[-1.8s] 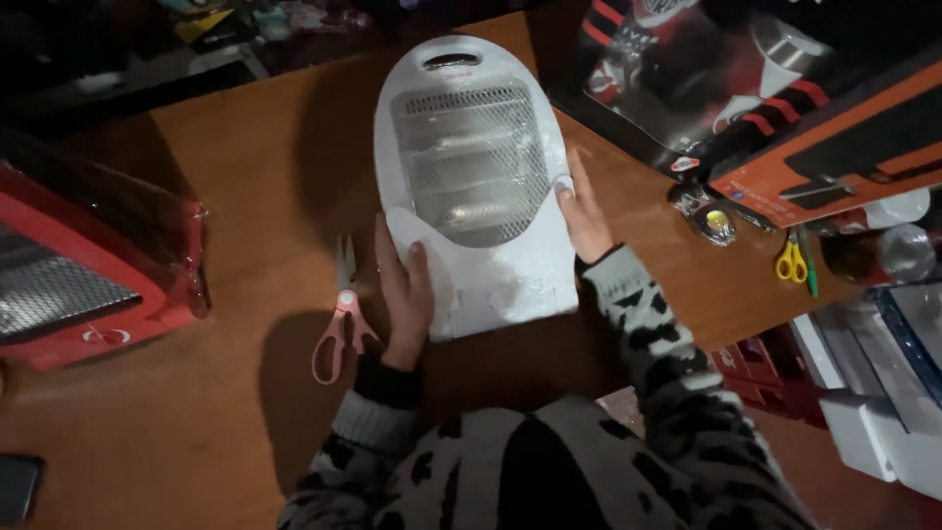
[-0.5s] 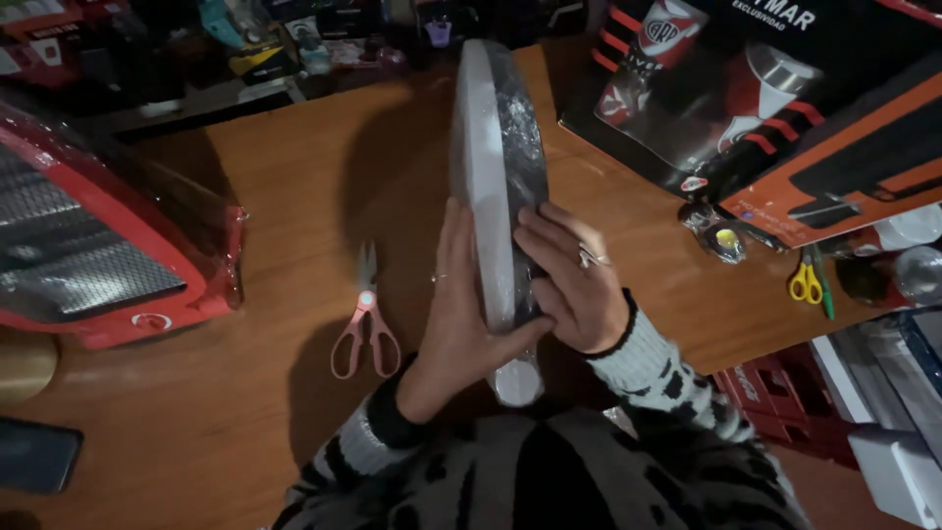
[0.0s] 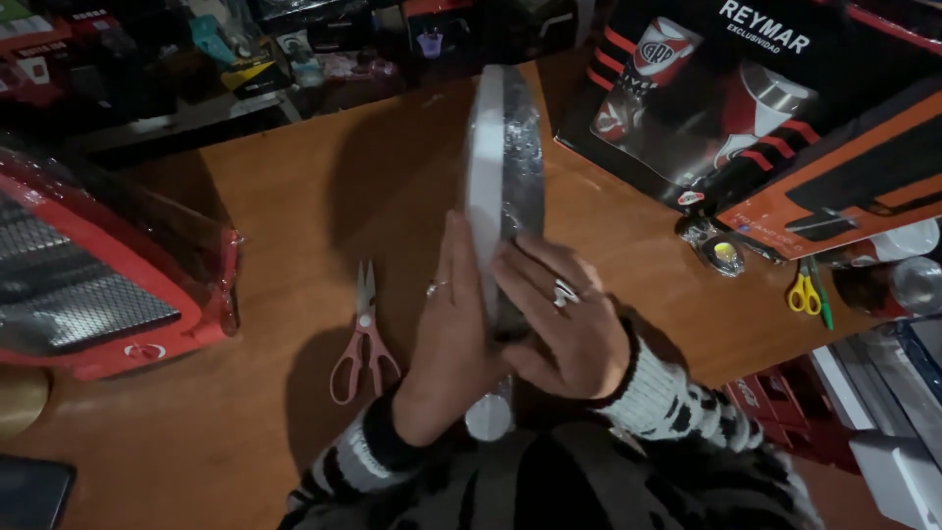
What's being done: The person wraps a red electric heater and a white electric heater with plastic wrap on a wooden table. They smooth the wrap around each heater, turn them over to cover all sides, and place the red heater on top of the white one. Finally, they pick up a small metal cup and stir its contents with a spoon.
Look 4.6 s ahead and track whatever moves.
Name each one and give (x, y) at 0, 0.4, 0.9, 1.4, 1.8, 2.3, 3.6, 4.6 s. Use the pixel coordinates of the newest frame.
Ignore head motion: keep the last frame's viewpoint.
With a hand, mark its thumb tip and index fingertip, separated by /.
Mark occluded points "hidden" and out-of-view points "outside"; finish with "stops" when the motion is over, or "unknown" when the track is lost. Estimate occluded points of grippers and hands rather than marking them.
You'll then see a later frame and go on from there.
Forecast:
white electric heater: (503, 236) (499, 237) (496, 246) (496, 250) (522, 252) (450, 256) (513, 255) (546, 230)
left hand: (530, 330)/(460, 220) (539, 340)/(503, 266) (539, 342)/(450, 231) (542, 344)/(451, 231) (552, 357)/(550, 307) (476, 314)/(383, 214) (487, 389)/(467, 326) (497, 221)/(468, 173)
right hand: (500, 352)/(498, 266) (452, 318)/(430, 194) (428, 121)/(422, 26) (427, 180)/(385, 108) (475, 378)/(419, 245) (734, 364)/(633, 246) (585, 280)/(609, 218) (505, 238)/(489, 179)

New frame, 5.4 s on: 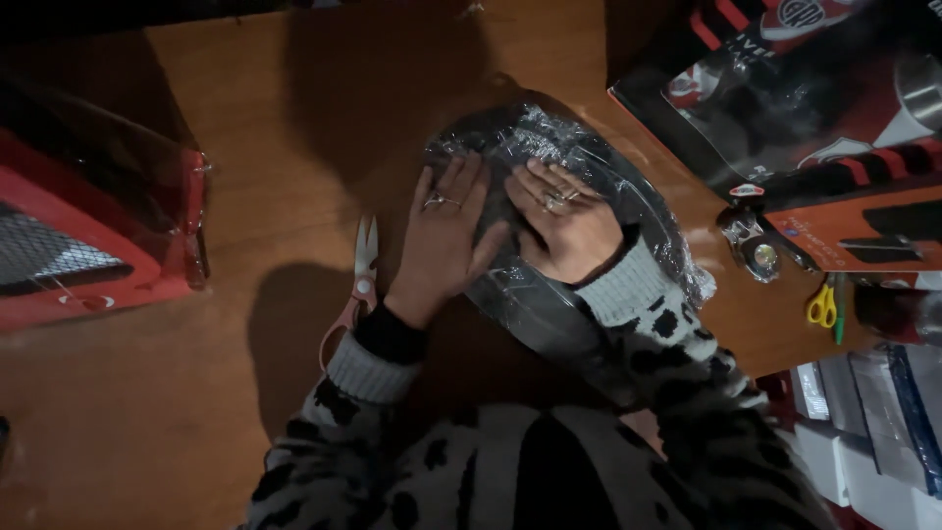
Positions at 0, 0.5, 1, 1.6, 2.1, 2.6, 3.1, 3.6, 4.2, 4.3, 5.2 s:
white electric heater: (567, 236) (549, 247) (501, 245) (456, 232) (601, 203) (579, 223) (568, 235) (589, 218) (655, 220) stops
pink scissors: (362, 291) (362, 291) (362, 291) (362, 291) (362, 291) (362, 291) (362, 291) (362, 291) (362, 291) (362, 291) (249, 325)
left hand: (505, 228)/(484, 166) (486, 277)/(453, 218) (444, 344)/(458, 313) (534, 398)/(488, 311) (647, 394)/(645, 322) (552, 358)/(518, 300) (571, 386)/(551, 322) (618, 401)/(591, 325) (433, 359)/(394, 320) (421, 366)/(393, 328) (195, 331)/(180, 323)
right hand: (529, 232)/(515, 179) (636, 234)/(669, 173) (620, 281)/(637, 232) (590, 300)/(585, 272) (825, 316)/(737, 249) (731, 331)/(739, 253) (698, 276)/(683, 247) (713, 260)/(738, 216) (603, 362)/(624, 304) (554, 380)/(559, 322) (355, 290)/(345, 220)

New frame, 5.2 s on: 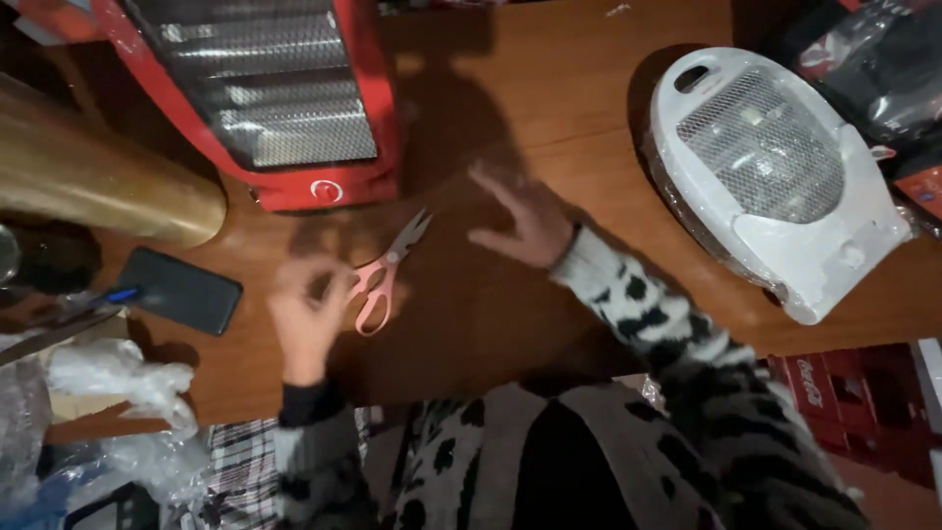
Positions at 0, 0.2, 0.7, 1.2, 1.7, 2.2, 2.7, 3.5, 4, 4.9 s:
red electric heater: (265, 81) (265, 81) (262, 97) (352, 59) (708, 81) (727, 81) (724, 81) (750, 50) (724, 18) (733, 27)
pink scissors: (389, 265) (305, 278) stops
left hand: (344, 270)/(332, 264) (278, 193)/(218, 174) (227, 168)/(192, 158) (289, 177)/(247, 134) (554, 152)/(538, 71) (583, 129)/(580, 64) (588, 134)/(579, 62) (644, 43)/outside outside outside
right hand: (477, 238)/(474, 170) (416, 200)/(431, 100) (380, 169)/(405, 85) (514, 160)/(549, 70) (794, 197)/(883, 94) (797, 188)/(885, 95) (794, 180)/(874, 93) (857, 130)/outside outside outside

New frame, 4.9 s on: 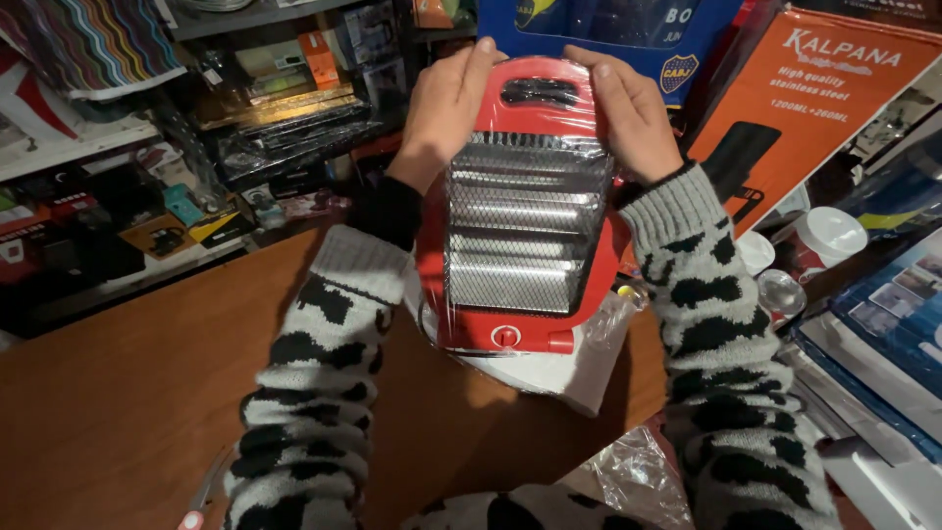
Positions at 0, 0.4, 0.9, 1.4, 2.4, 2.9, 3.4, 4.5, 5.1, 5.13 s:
red electric heater: (523, 206) (525, 214) (530, 219) (526, 222) (520, 222) (527, 220) (527, 215) (528, 221) (537, 218) (539, 217)
left hand: (485, 42)/(498, 59) (470, 51)/(501, 72) (445, 153)/(450, 126) (430, 160)/(442, 130) (429, 231)/(423, 200) (420, 238)/(429, 205) (423, 254)/(436, 223) (450, 272)/(439, 232) (464, 283)/(443, 239) (467, 283)/(446, 240)
right hand: (599, 69)/(568, 55) (622, 73)/(586, 62) (632, 175)/(625, 133) (636, 180)/(623, 138) (614, 250)/(628, 211) (629, 253)/(620, 217) (621, 268)/(597, 247) (596, 273)/(600, 234) (610, 262)/(612, 219) (610, 261)/(612, 219)

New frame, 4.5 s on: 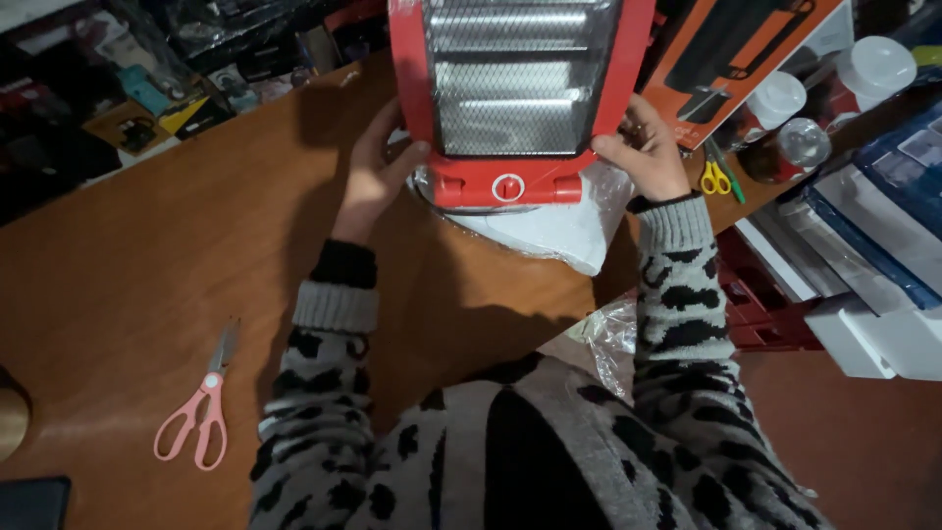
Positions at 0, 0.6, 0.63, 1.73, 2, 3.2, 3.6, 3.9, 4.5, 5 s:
red electric heater: (515, 71) (523, 66) (525, 65) (538, 54) (542, 48) (478, 217) stops
pink scissors: (208, 390) (208, 390) (208, 390) (208, 390) (208, 390) (208, 390) (189, 453) (236, 477) (159, 522) outside
left hand: (424, 147)/(408, 95) (440, 159)/(412, 104) (443, 159)/(416, 105) (434, 145)/(419, 93) (438, 141)/(426, 89) (330, 308)/(321, 294) (238, 463)/(184, 452) (263, 488)/(224, 459) outside/(204, 495) outside/(175, 517)
right hand: (596, 143)/(605, 93) (614, 128)/(621, 72) (615, 127)/(621, 72) (611, 139)/(620, 90) (613, 137)/(622, 91) (553, 228)/(598, 183) (387, 387)/(379, 350) (322, 447)/(304, 407) (305, 449)/(279, 419) (313, 433)/(287, 416)

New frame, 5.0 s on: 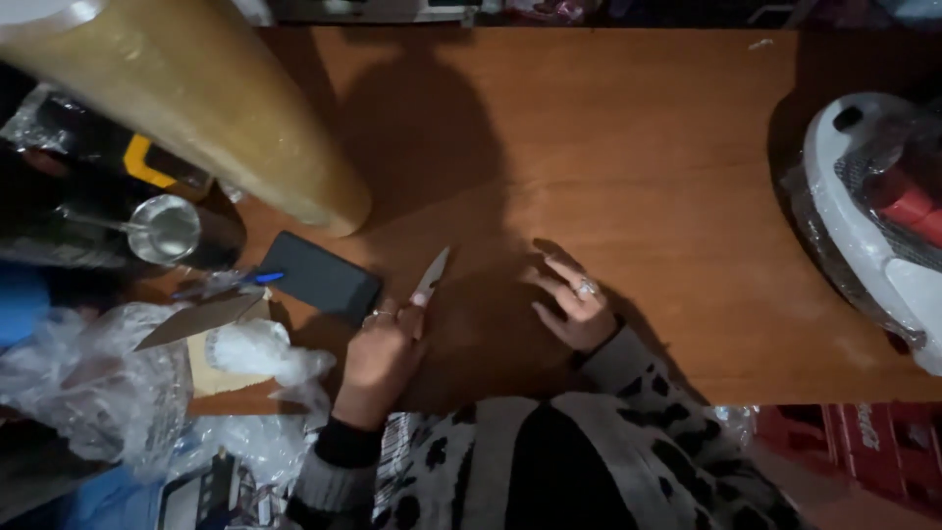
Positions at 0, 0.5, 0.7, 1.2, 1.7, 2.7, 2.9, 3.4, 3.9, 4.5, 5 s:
small metal cup: (172, 233) (172, 233) (172, 233) (180, 219) (184, 268) (585, 264) (589, 271) (588, 279) (582, 270) stops
metal straw spoon: (100, 221) (100, 221) (100, 221) (109, 213) (253, 214) (601, 218) (597, 225) (635, 238) (676, 235) (675, 241) (686, 271)
left hand: (418, 328)/(414, 300) (262, 253)/(155, 249) (232, 243)/(121, 249) (206, 231)/(84, 235) (197, 266)/(139, 269) (585, 301)/(556, 221) (583, 290)/(565, 225) (581, 273)/(590, 237) (577, 286)/(579, 260) (608, 319)/(569, 276) (596, 300)/(607, 327)
right hand: (536, 303)/(533, 276) (560, 281)/(564, 262) (559, 285)/(564, 264) (553, 289)/(564, 262) (563, 300)/(574, 271) (604, 236)/(605, 207) (589, 233)/(592, 222) (639, 232)/(626, 228) (715, 217)/(699, 214) (720, 223)/(707, 208) (693, 256)/(672, 245)

